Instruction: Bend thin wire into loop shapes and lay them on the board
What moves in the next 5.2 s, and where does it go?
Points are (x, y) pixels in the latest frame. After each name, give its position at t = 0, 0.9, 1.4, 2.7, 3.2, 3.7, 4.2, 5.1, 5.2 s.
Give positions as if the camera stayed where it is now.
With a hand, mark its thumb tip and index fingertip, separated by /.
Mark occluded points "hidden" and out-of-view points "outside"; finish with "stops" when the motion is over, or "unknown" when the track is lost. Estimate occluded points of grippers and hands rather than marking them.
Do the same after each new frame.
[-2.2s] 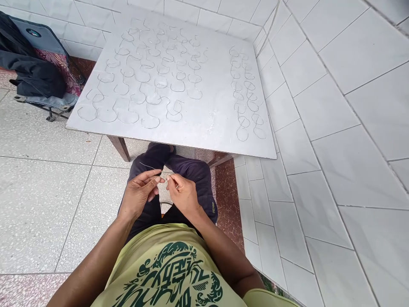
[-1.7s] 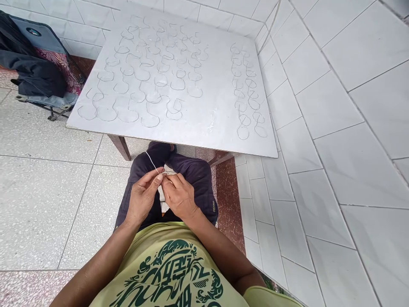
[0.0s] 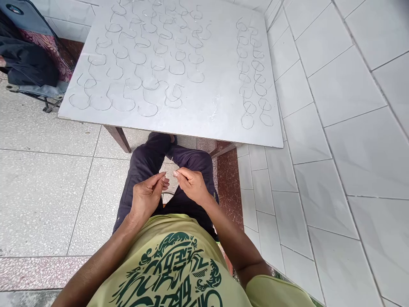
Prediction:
thin wire loop: (169, 175) (170, 167) (172, 165) (273, 117) (268, 122) (268, 114) (267, 130) stops
thin wire loop: (175, 92) (175, 92) (175, 92) (175, 92) (175, 92) (175, 92) (175, 92) (187, 108) (192, 105)
thin curved wire: (173, 101) (173, 101) (173, 101) (173, 101) (173, 101) (173, 101) (173, 101) (173, 101) (182, 106)
left hand: (166, 179)/(167, 174) (168, 178)/(167, 169) (168, 179)/(169, 169) (159, 180)/(155, 170) unknown
right hand: (175, 174)/(178, 184) (181, 174)/(173, 169) (180, 177)/(171, 173) (285, 130)/(281, 130) (283, 123)/(278, 126) (275, 118)/(269, 120) (173, 118)/(170, 106) (194, 112)/(189, 114) (200, 105)/(197, 109)

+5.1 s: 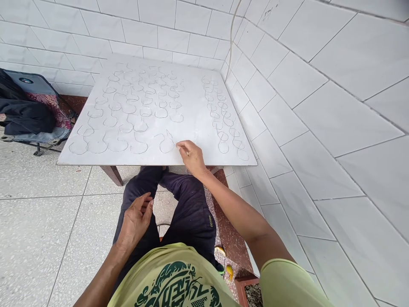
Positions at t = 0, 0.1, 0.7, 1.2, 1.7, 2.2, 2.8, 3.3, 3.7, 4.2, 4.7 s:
thin wire loop: (174, 143) (179, 140) (175, 146) (175, 142) (176, 149) (169, 176) (166, 182) (164, 197) (155, 221) (158, 218) (158, 208)
left hand: (152, 202)/(151, 194) (154, 200)/(153, 192) (173, 158)/(169, 150) (169, 155)/(169, 159) (176, 148)/(177, 149) (166, 173)/(169, 173) (160, 196)/(162, 196) (157, 217)/(160, 212) (156, 225)/(157, 222) (156, 214)/(156, 212) (154, 204)/(155, 205)
right hand: (180, 147)/(177, 148) (184, 141)/(183, 144) (184, 140)/(186, 144) (184, 135)/(185, 139) (179, 157)/(173, 156) (179, 174)/(177, 172) (171, 191)/(170, 194) (168, 209)/(170, 210) (163, 230)/(164, 228) (162, 223)/(161, 226) (166, 208)/(165, 212)

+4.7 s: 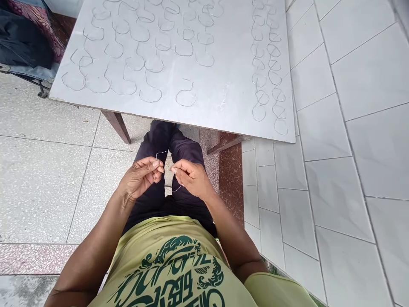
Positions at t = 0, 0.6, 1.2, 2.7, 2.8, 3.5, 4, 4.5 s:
thin wire loop: (164, 169) (165, 170) (162, 173) (169, 173) (168, 172) (165, 189) (164, 203) (172, 178)
left hand: (161, 164)/(161, 165) (162, 163)/(162, 165) (159, 166)/(159, 168) (167, 174)/(168, 174) (167, 175)/(168, 175) (165, 185)/(168, 187) (171, 201)/(171, 205) (167, 183)/(170, 181)
right hand: (173, 170)/(171, 175) (170, 175)/(168, 178) (169, 176)/(164, 174) (177, 179)/(173, 183) (176, 180)/(172, 184) (175, 170)/(169, 171) (174, 179)/(174, 186) (177, 166)/(173, 169)

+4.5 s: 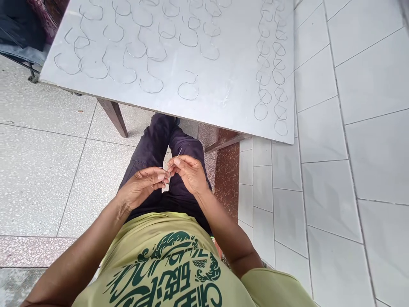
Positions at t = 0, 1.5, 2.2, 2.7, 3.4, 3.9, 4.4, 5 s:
thin wire loop: (170, 172) (168, 178) (168, 168) (163, 181) (161, 176) (164, 174) (162, 164) (163, 162)
left hand: (165, 177)/(168, 176) (168, 186)/(169, 191) (168, 175)/(167, 175) (161, 165)/(164, 159) (155, 159)/(159, 154) (157, 161)/(164, 162) (163, 169)/(167, 162) (160, 170)/(166, 166)
right hand: (176, 161)/(171, 164) (175, 165)/(173, 172) (173, 165)/(171, 172) (167, 174)/(166, 181) (170, 172)/(165, 177) (170, 174)/(166, 179) (170, 166)/(167, 171) (173, 169)/(165, 165)

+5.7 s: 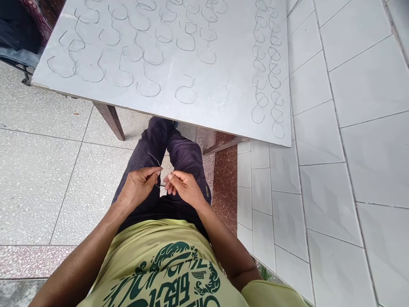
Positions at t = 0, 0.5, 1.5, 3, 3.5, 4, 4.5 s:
thin wire loop: (160, 172) (159, 173) (156, 170) (171, 191) (169, 187) (173, 176) (259, 141)
left hand: (160, 173)/(164, 170) (154, 161)/(160, 166) (160, 172)/(161, 171) (162, 188)/(164, 196) (161, 185)/(164, 189) (163, 177)/(163, 179) (155, 172)/(152, 166)
right hand: (168, 174)/(165, 182) (163, 179)/(162, 185) (163, 183)/(159, 181) (170, 173)/(164, 171) (166, 174)/(164, 172) (175, 175)/(174, 180) (232, 153)/(225, 156)

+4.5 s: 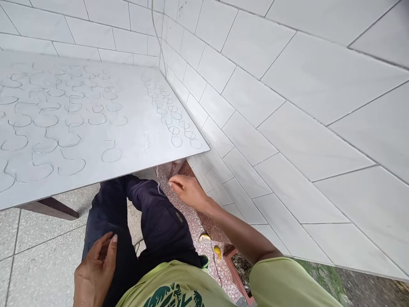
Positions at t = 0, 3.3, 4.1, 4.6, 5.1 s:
thin wire loop: (160, 180) (134, 80) stops
thin curved wire: hidden (136, 98) (113, 197) (113, 187) (109, 194)
left hand: (116, 240)/(113, 235) (107, 231)/(112, 227) (100, 189)/(99, 177) (107, 198)/(112, 190) (107, 203)/(112, 194)
right hand: (170, 184)/(168, 188) (143, 105)/(142, 113) (122, 187)/(122, 197) (124, 194)/(129, 203) (121, 204)/(126, 212)

